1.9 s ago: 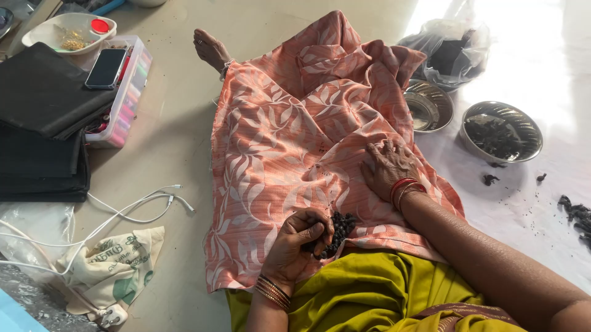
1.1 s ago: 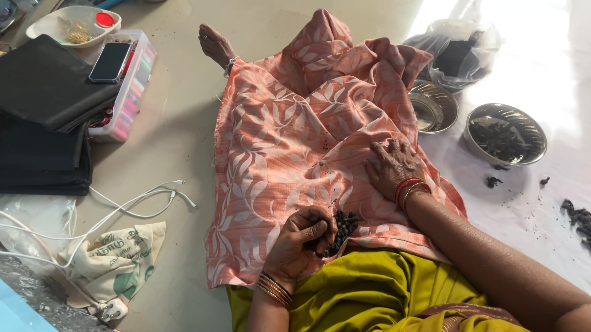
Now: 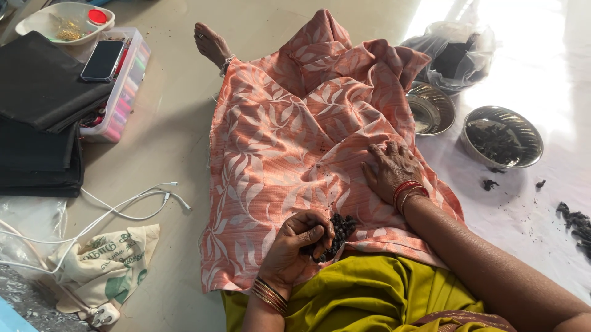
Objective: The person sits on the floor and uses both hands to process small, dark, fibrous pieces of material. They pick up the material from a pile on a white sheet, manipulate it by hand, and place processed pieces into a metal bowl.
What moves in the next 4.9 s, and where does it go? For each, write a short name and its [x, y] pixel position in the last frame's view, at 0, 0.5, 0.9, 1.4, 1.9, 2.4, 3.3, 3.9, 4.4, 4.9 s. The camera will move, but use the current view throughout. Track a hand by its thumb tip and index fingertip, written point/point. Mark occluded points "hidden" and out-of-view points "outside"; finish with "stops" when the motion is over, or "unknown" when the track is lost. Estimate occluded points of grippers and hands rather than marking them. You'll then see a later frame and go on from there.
right hand: [363, 165]/[372, 146] [363, 165]/[373, 146] [363, 165]/[373, 147] [363, 166]/[373, 148] [364, 166]/[372, 148] [363, 167]/[372, 148] [362, 167]/[370, 148] [361, 166]/[370, 147] [457, 150]/[450, 152] [464, 168]/[450, 168]

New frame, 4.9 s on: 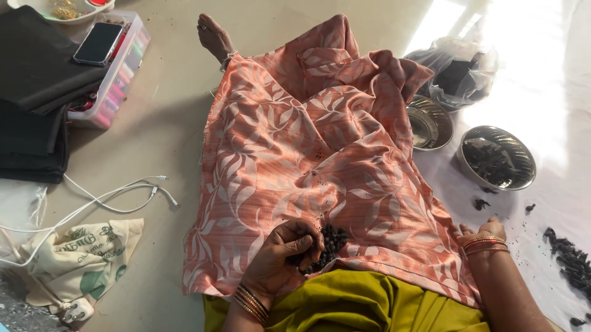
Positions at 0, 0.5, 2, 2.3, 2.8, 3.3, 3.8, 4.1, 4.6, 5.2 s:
right hand: [459, 190]/[444, 188] [421, 171]/[408, 171] [345, 219]/[332, 217] stops

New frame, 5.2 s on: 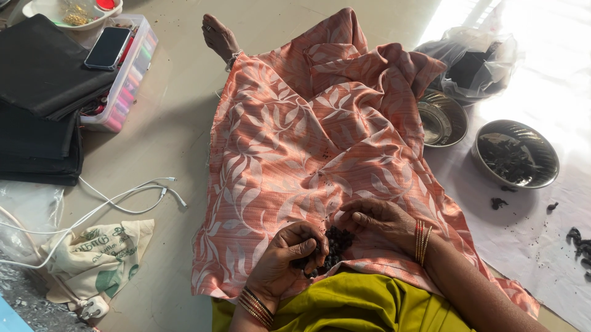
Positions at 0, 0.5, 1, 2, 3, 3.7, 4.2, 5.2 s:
right hand: [355, 216]/[342, 213] [355, 216]/[342, 212] [355, 217]/[342, 213] [356, 217]/[342, 213] [355, 216]/[341, 212] [355, 214]/[341, 211] [340, 164]/[329, 169] [319, 174]/[314, 179]

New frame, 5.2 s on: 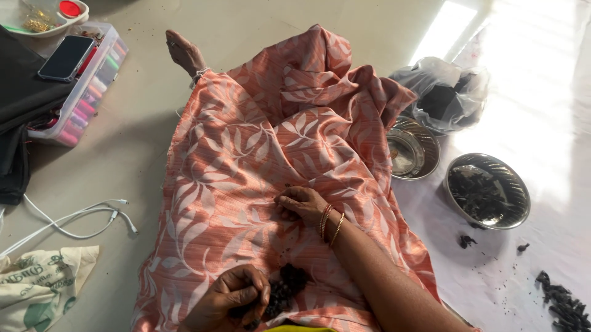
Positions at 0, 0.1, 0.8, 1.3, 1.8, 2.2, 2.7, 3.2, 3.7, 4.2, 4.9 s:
left hand: [252, 287]/[257, 286] [254, 286]/[257, 285] [251, 274]/[257, 279] [251, 274]/[257, 279] [251, 272]/[259, 275] stops
right hand: [280, 198]/[276, 201] [281, 198]/[277, 201] [277, 199]/[274, 202] [276, 204]/[274, 204] [275, 204]/[274, 206] [275, 205]/[275, 206] [276, 207]/[275, 207] stops

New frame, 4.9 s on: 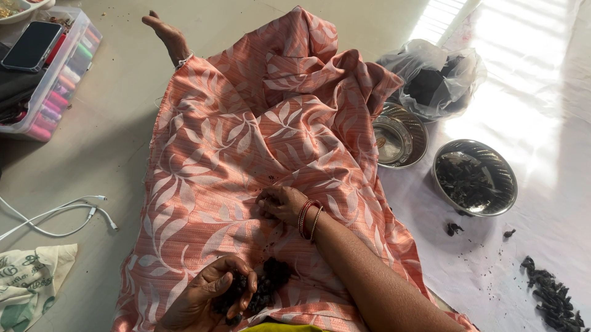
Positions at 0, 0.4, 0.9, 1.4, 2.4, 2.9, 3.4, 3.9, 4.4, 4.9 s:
bunch of small black fabric buds: [266, 282] [266, 282] [266, 283] [266, 283] [267, 283] [269, 285] [273, 279] [261, 280] [265, 280] [255, 292]
small black fabric piece: [456, 228] [456, 228] [456, 228] [456, 228] [456, 228] [456, 228] [456, 228] [456, 228] [453, 229] [346, 239]
left hand: [229, 270]/[242, 271] [228, 271]/[243, 271] [228, 271]/[243, 272] [228, 273]/[242, 272] [229, 274]/[244, 272] [238, 289]/[244, 283] [243, 272]/[250, 271] [235, 270]/[244, 272] [240, 268]/[246, 273] [243, 283]/[247, 285]
right hand: [258, 205]/[259, 203] [258, 205]/[259, 204] [259, 206]/[260, 204] [259, 207]/[260, 204] [259, 208]/[260, 204] [262, 206]/[262, 204] [273, 205]/[269, 199] [453, 225]/[453, 222] [456, 232]/[456, 223] [391, 228]/[387, 216]

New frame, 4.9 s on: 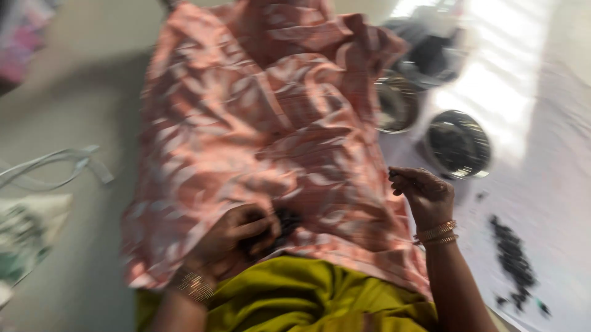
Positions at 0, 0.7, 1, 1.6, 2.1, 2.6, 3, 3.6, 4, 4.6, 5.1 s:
bunch of small black fabric buds: [277, 231] [262, 243] [268, 240] [263, 239] [258, 238] [269, 231] [266, 234] [264, 235] [270, 234] [273, 227] [265, 232]
small black fabric piece: [392, 174] [179, 276] [183, 273] [164, 291] [113, 299] hidden hidden hidden hidden hidden hidden
left hand: [266, 221]/[269, 224] [275, 227]/[280, 223] [283, 230]/[287, 228] [275, 232]/[278, 227] [254, 220]/[257, 214] [267, 206]/[270, 205] [268, 205]/[268, 202] [265, 205]/[261, 199] [280, 223]/[282, 220] [281, 203]/[277, 204] [279, 220]/[281, 217]
right hand: [403, 179]/[400, 168] [291, 234]/[280, 229] [293, 233]/[283, 225] [293, 195]/[276, 201] [301, 201]/[295, 214] [304, 204]/[296, 211] [299, 223]/[288, 227] [285, 233]/[278, 238] [305, 209]/[299, 217] [293, 219]/[288, 229] [299, 209]/[299, 215]

